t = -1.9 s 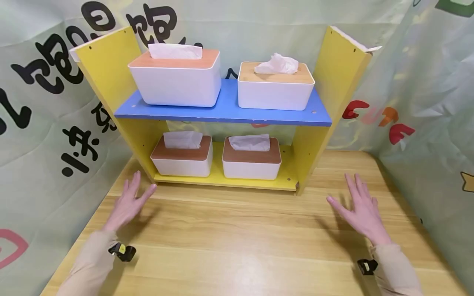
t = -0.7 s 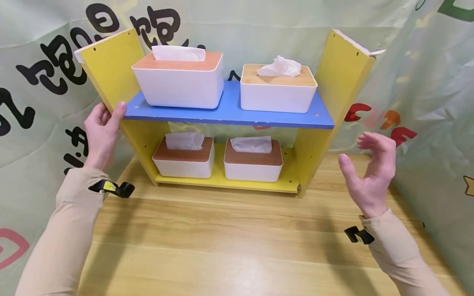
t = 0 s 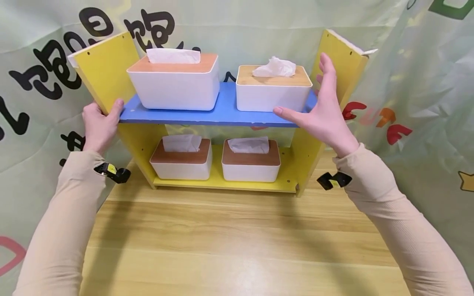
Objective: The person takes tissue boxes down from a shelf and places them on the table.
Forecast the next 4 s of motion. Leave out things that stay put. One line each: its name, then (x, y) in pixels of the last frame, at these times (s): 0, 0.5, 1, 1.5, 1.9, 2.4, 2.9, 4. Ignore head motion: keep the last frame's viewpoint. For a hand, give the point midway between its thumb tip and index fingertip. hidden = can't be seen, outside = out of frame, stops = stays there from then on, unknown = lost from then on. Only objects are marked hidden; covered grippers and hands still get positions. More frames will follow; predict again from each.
white tissue box with light bamboo lid: (273, 88) (273, 88) (273, 88) (273, 88) (272, 88) (268, 88) (263, 90) (259, 90)
right hand: (305, 79) (290, 61) (286, 60) (286, 61) (285, 66) (285, 69) (284, 71) (282, 72)

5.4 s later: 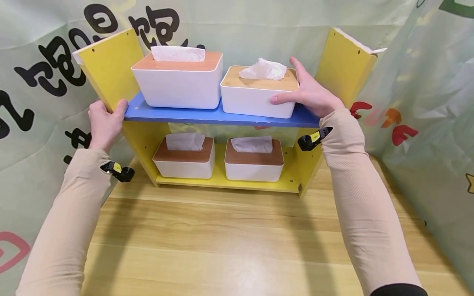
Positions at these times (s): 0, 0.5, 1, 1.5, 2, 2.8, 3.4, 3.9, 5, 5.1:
white tissue box with light bamboo lid: (260, 91) (257, 92) (261, 90) (263, 91) (275, 95) (313, 119) (365, 153) (386, 183) (362, 198) (360, 198)
right hand: (285, 74) (285, 78) (286, 72) (289, 72) (304, 77) (345, 104) (403, 144) (419, 178) (391, 192) (390, 191)

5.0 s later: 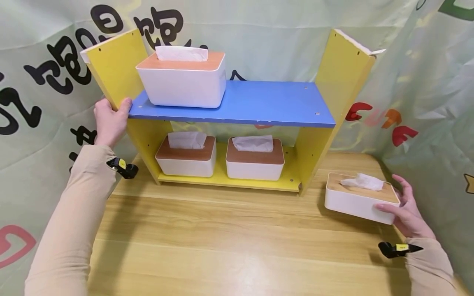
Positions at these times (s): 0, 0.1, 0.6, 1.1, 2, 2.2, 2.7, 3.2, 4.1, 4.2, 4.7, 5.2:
white tissue box with light bamboo lid: (361, 197) (360, 197) (352, 195) (351, 196) (346, 193) (346, 194) (342, 185) (346, 178) (346, 172) (347, 172) stops
right hand: (391, 192) (389, 191) (380, 191) (380, 195) (372, 199) (367, 201) (362, 190) (366, 181) (372, 176) (374, 176) (381, 177) (381, 180)

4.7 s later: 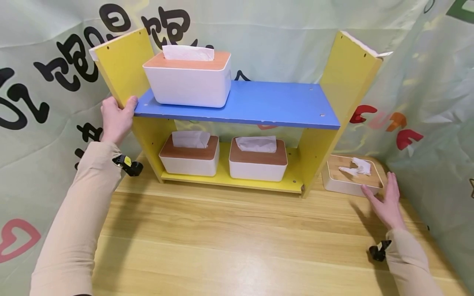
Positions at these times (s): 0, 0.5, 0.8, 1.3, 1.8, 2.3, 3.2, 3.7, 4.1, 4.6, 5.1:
right hand: (384, 180) (385, 183) (377, 186) (375, 184) (358, 183) (324, 166) (278, 113) (256, 78) (236, 65) (216, 71) (219, 71)

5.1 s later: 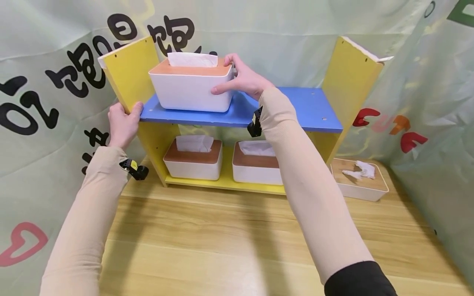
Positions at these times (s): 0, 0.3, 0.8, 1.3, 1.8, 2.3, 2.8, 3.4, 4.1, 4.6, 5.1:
tall white tissue box with orange wood lid: (193, 85) (190, 85) (186, 84) (190, 76) (197, 73) (216, 82) (241, 105) (269, 141) (283, 189) (294, 206) (300, 214)
right hand: (223, 76) (216, 74) (209, 74) (216, 67) (225, 65) (245, 79) (271, 106) (300, 143) (309, 193) (317, 211) (324, 220)

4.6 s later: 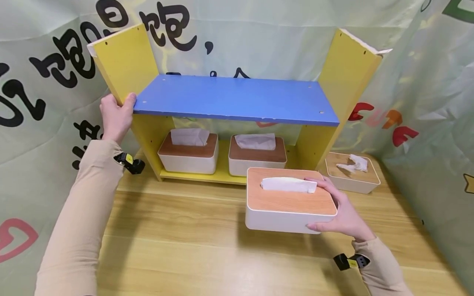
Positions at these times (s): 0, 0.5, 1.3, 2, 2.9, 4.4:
tall white tissue box with orange wood lid: (290, 200) (296, 208) (324, 214) (366, 214) (364, 207) (363, 199)
right hand: (312, 204) (319, 212) (348, 216) (394, 214) (396, 209) (395, 200)

